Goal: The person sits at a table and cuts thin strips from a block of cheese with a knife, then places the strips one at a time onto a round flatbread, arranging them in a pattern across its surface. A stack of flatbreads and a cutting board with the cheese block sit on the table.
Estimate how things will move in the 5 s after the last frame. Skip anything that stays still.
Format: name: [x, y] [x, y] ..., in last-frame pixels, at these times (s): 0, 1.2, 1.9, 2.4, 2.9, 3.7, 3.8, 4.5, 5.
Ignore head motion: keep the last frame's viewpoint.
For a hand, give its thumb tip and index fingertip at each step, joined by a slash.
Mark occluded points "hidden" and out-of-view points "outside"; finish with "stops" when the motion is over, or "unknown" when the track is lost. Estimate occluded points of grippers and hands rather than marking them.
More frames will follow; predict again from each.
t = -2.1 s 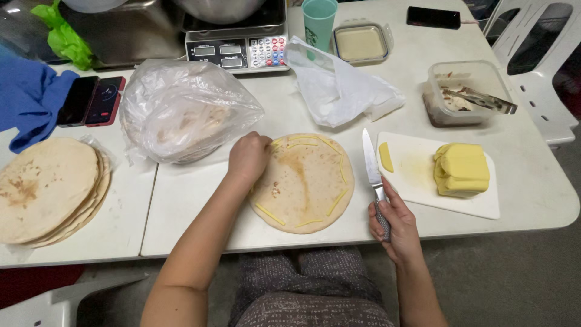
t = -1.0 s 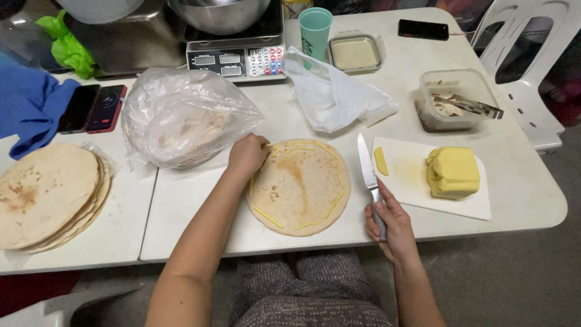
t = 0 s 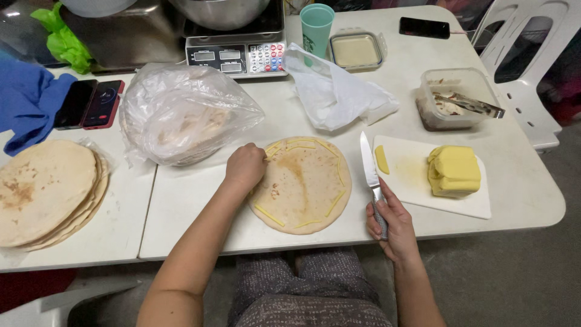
thin cheese strip: [268, 158] [270, 157] [269, 158] [275, 149] [278, 150] [271, 156] stops
thin cheese strip: hidden hidden hidden hidden hidden [263, 194] [265, 192] [260, 187] [259, 183]
left hand: [264, 162]/[264, 159] [264, 159]/[264, 158] [262, 163]/[263, 158] [272, 154]/[270, 150] [272, 155]/[271, 152] [270, 179]/[270, 180] [272, 179]/[273, 180] [264, 175]/[260, 174] [259, 167]/[254, 164]

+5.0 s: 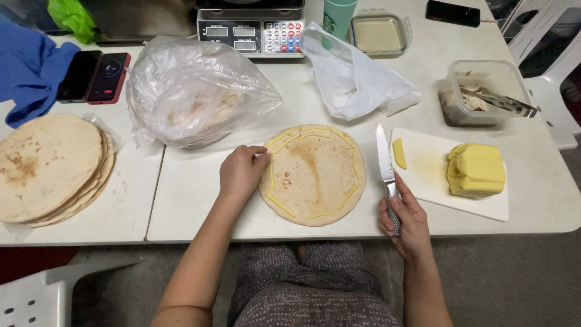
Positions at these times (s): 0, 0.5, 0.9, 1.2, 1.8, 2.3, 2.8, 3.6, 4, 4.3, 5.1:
steel kitchen knife: [389, 179] [387, 178] [419, 190] [404, 181] [396, 180] [396, 180] [398, 180] [341, 205] [343, 202] [342, 198] [332, 193]
left hand: [269, 155]/[264, 151] [271, 184]/[266, 177] [294, 176]/[290, 168] [380, 198]/[381, 159] [384, 193]/[384, 157] [388, 195]/[388, 159] [388, 194]/[389, 157] [311, 170]/[319, 161] [306, 167]/[310, 163] [306, 163]/[312, 152] [310, 165]/[314, 152]
right hand: [393, 199]/[393, 174] [391, 199]/[392, 174] [418, 212]/[427, 190] [402, 206]/[412, 183] [392, 204]/[401, 182] [393, 204]/[402, 181] [395, 203]/[404, 182] [358, 223]/[347, 199] [357, 221]/[348, 197] [349, 222]/[349, 193] [342, 218]/[334, 192]

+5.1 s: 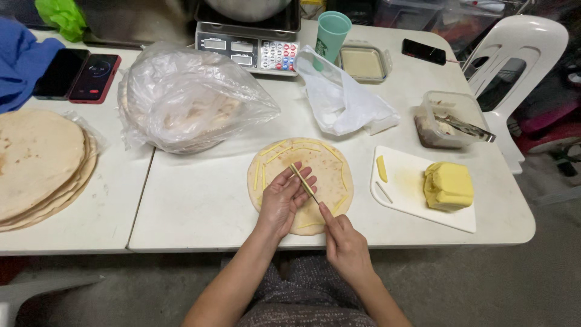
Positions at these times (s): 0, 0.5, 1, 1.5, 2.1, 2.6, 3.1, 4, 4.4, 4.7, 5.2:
steel kitchen knife: [319, 204] [323, 205] [337, 194] [360, 193] [362, 194] [364, 194] [362, 195] [331, 210] [324, 208] [326, 207] [328, 206]
thin cheese strip: [302, 180] [305, 178] [295, 184] [294, 198] [287, 182] [293, 204] stops
thin cheese strip: hidden hidden hidden hidden hidden hidden [283, 194] [299, 179] [305, 179] [309, 177] [313, 178]
left hand: [297, 177]/[301, 165] [292, 169]/[301, 162] [292, 175]/[293, 173] [286, 206]/[289, 203] [273, 190]/[278, 186] [282, 211]/[286, 210] [279, 200]/[282, 194] [293, 172]/[300, 163] [302, 178]/[304, 161] [306, 176]/[308, 160] [309, 177]/[312, 163]
right hand: [327, 229]/[321, 203] [334, 226]/[328, 203] [349, 214]/[341, 189] [371, 211]/[364, 189] [373, 210]/[365, 190] [375, 211]/[367, 191] [374, 212]/[366, 191] [334, 233]/[335, 207] [329, 232]/[329, 204] [330, 230]/[330, 203] [332, 227]/[330, 202]

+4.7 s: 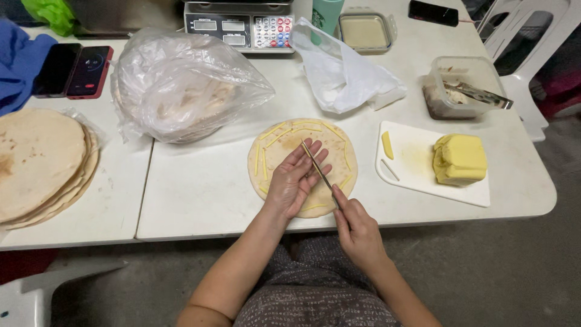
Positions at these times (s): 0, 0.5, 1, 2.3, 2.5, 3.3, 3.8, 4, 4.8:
steel kitchen knife: [330, 189] [334, 188] [361, 174] [363, 174] [359, 178] [359, 183] [348, 187] stops
thin cheese strip: [312, 159] [317, 160] [318, 168] [321, 187] [319, 194] stops
left hand: [309, 158]/[311, 141] [313, 159]/[316, 144] [316, 163]/[322, 155] [317, 191]/[322, 188] [319, 175]/[322, 169] [319, 195]/[321, 190] [323, 155]/[331, 146] [326, 150]/[334, 145] [324, 151]/[329, 153]
right hand: [336, 212]/[334, 185] [339, 209]/[335, 183] [362, 195]/[367, 174] [365, 196]/[370, 172] [365, 199]/[365, 175] [368, 204]/[364, 179] [363, 208]/[353, 183] stops

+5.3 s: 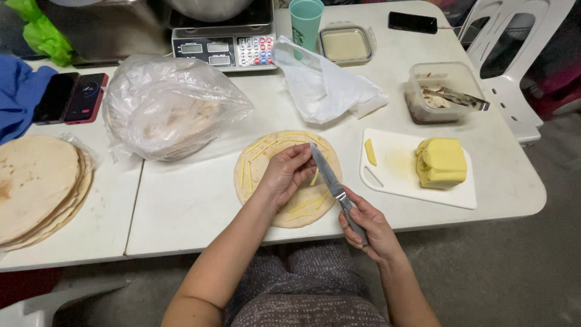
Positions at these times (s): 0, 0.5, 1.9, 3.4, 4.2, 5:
steel kitchen knife: [338, 193] [367, 185] [364, 186] [364, 185] [382, 183] [375, 177]
left hand: [307, 150]/[313, 148] [324, 168]/[325, 162] [321, 163]/[321, 160] [313, 186]/[308, 189] [334, 178]/[341, 163] [353, 171]/[364, 155]
right hand: [353, 209]/[341, 188] [377, 206]/[371, 183] [376, 206]/[369, 184] [374, 205]/[368, 182] [382, 201]/[390, 179] [374, 200]/[381, 177]

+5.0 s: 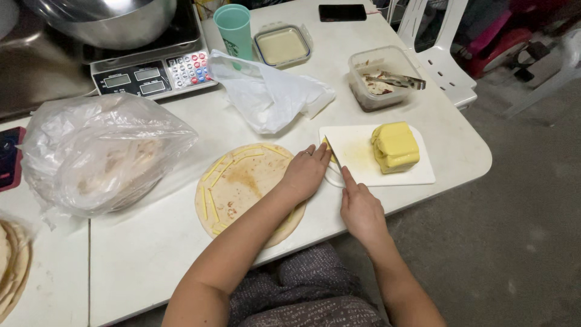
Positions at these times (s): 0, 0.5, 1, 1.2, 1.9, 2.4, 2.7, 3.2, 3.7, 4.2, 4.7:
steel kitchen knife: [340, 169] [343, 168] [371, 169] [369, 170] [370, 169] [376, 166] [372, 168] [353, 178] [335, 188] [277, 201] [281, 195]
thin cheese strip: hidden hidden hidden [319, 142] hidden hidden hidden hidden hidden [250, 157] [253, 164]
left hand: [319, 167]/[326, 149] [321, 166]/[327, 149] [331, 167]/[337, 149] [332, 166]/[337, 148] [294, 160]/[303, 151] [251, 187]/[256, 180] [240, 175]/[251, 165] [251, 194]/[260, 190] [255, 194]/[256, 195] [246, 163]/[258, 151] [247, 162]/[258, 150]
right hand: [345, 191]/[346, 167] [348, 186]/[349, 164] [375, 188]/[377, 167] [371, 189]/[376, 167] [372, 189]/[375, 167] [377, 186]/[382, 164] [375, 187]/[378, 164] [358, 198]/[360, 174] [342, 210]/[342, 185] [293, 221]/[284, 195] [297, 213]/[287, 188]

